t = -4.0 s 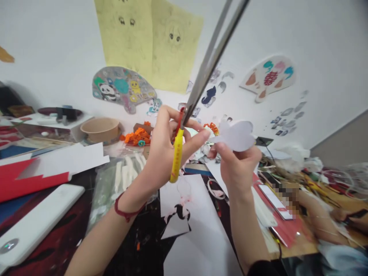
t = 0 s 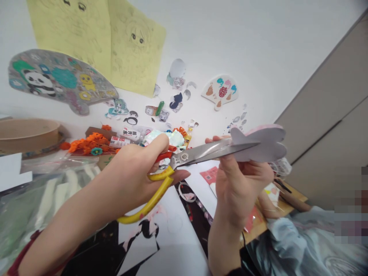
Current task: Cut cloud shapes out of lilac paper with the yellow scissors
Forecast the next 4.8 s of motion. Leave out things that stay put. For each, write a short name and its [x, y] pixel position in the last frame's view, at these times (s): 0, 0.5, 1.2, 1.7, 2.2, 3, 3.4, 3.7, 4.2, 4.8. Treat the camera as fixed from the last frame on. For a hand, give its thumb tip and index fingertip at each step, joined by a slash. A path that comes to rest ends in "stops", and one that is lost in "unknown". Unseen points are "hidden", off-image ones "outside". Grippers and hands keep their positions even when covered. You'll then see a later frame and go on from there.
yellow and red scissors: [183, 157] [184, 157] [184, 158] [184, 158] [173, 147] [152, 128] [151, 129] [146, 128] [147, 125] [153, 128]
lilac paper cloud: [258, 143] [259, 143] [259, 143] [258, 142] [256, 141] [201, 145] [193, 149] [188, 151] [190, 152] [186, 163]
left hand: [187, 171]/[161, 167] [179, 169]/[159, 167] [181, 169]/[157, 169] [178, 170]/[158, 166] unknown
right hand: [218, 149]/[228, 147] [219, 149]/[229, 149] [221, 150]/[227, 152] [220, 151]/[223, 157] [223, 148]/[226, 151] [185, 160]/[186, 165] [182, 164]/[184, 169] [199, 148]/[189, 156] [187, 154]/[177, 156] [180, 164]/[183, 164]

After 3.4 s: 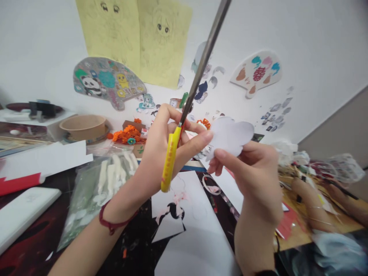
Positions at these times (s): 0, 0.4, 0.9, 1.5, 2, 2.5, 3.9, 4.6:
yellow and red scissors: [184, 117] [179, 116] [181, 112] [185, 116] [194, 127] [168, 114] [196, 131] [190, 128]
lilac paper cloud: [229, 137] [222, 139] [225, 141] [218, 153] [218, 160] [206, 138] [222, 141] [228, 141]
left hand: [213, 133]/[185, 124] [207, 137]/[182, 123] [213, 136]/[185, 127] [204, 123]/[183, 128] [219, 153]/[193, 140] [202, 132]/[179, 142] [214, 147]/[188, 137] [215, 142]/[188, 131]
right hand: [214, 153]/[216, 158] [234, 137]/[222, 146] [218, 144]/[210, 144] [210, 153]/[215, 153] [209, 154]/[230, 170] [217, 141]/[208, 130] [211, 143]/[215, 150] [212, 144]/[218, 151]

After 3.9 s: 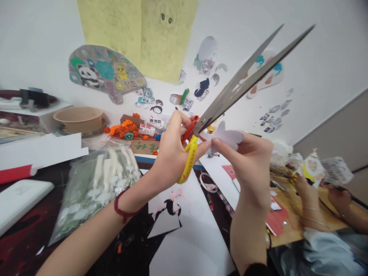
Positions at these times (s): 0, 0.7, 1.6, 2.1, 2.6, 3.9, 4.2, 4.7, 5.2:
yellow and red scissors: [198, 126] [192, 123] [191, 120] hidden hidden [207, 137] [208, 137] stops
lilac paper cloud: [224, 139] [231, 138] [238, 128] [251, 125] [289, 125] [268, 128] [266, 129] [266, 129] [269, 128]
left hand: [216, 145]/[189, 133] [218, 139]/[191, 126] [221, 137]/[189, 129] unknown
right hand: [213, 140]/[217, 147] [214, 141]/[220, 149] [214, 138]/[218, 146] [226, 134]/[228, 139] [255, 130]/[259, 135] [236, 136]/[239, 145] [233, 136]/[238, 142] [235, 136]/[238, 146] [234, 136]/[241, 144]

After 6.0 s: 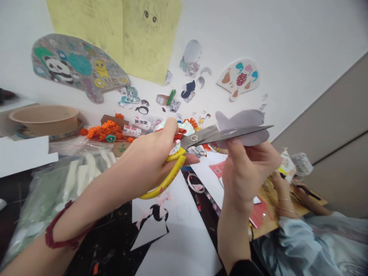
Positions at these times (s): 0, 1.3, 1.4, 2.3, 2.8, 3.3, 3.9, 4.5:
lilac paper cloud: [241, 128] [235, 131] [235, 131] [232, 137] [229, 140] stops
left hand: [195, 153]/[173, 145] [193, 151]/[174, 144] [192, 152]/[174, 143] [194, 153]/[174, 146] [197, 157]/[174, 145] [198, 154]/[176, 147] [195, 157]/[178, 151] [199, 155]/[179, 151]
right hand: [224, 137]/[232, 148] [225, 139]/[229, 147] [224, 139]/[229, 148] [226, 140]/[231, 139] [224, 136]/[227, 137] [223, 134]/[224, 141] [227, 138]/[228, 141] [228, 138]/[230, 139]

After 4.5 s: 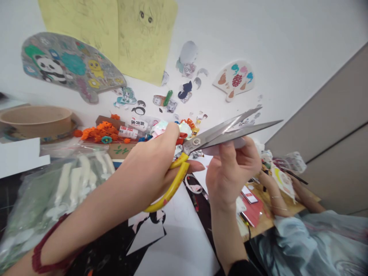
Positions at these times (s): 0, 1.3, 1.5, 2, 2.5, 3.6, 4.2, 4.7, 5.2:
yellow and red scissors: [195, 142] [192, 144] [191, 144] [193, 143] [171, 117] [195, 142] [196, 143] stops
lilac paper cloud: [223, 141] [219, 144] [218, 145] [218, 146] [212, 142] [224, 143] stops
left hand: [195, 156]/[175, 152] [191, 159]/[170, 155] [186, 159]/[168, 156] [188, 160]/[172, 150] [183, 130]/[160, 127] [194, 155]/[175, 148] [194, 156]/[175, 151] [195, 157]/[174, 153] [197, 160]/[173, 156]
right hand: [224, 138]/[225, 140] [218, 138]/[223, 138] [218, 138]/[223, 138] [221, 137]/[226, 138] [220, 136]/[223, 135] [228, 136]/[232, 132] [227, 137]/[232, 132] [228, 138]/[233, 137] [228, 137]/[231, 138]

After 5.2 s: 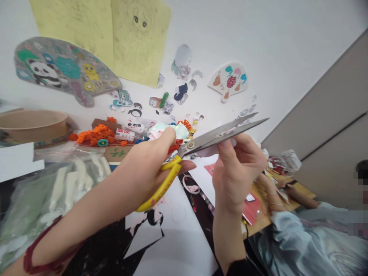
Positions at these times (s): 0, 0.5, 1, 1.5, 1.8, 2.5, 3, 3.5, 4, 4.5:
yellow and red scissors: [190, 146] [161, 120] [162, 132] [174, 129] [157, 122] [162, 125] [152, 121] [161, 121] [160, 119] [162, 122]
lilac paper cloud: [214, 145] [206, 147] [206, 156] [196, 172] [192, 157] [194, 144] [189, 138] [188, 149] [199, 141] [222, 137]
left hand: [190, 160]/[167, 157] [167, 135]/[142, 127] [148, 135]/[152, 127] [191, 159]/[172, 142] [184, 147]/[164, 135] [191, 147]/[166, 137] [187, 143]/[156, 133] [184, 148]/[161, 134] [182, 142]/[159, 130] [170, 144]/[147, 124]
right hand: [219, 137]/[221, 138] [214, 137]/[214, 136] [209, 145]/[211, 140] [186, 164]/[191, 143] [185, 165]/[184, 152] [193, 155]/[193, 147] [173, 165]/[181, 168] [180, 164]/[181, 158] [186, 146]/[195, 154] [202, 140]/[210, 151]

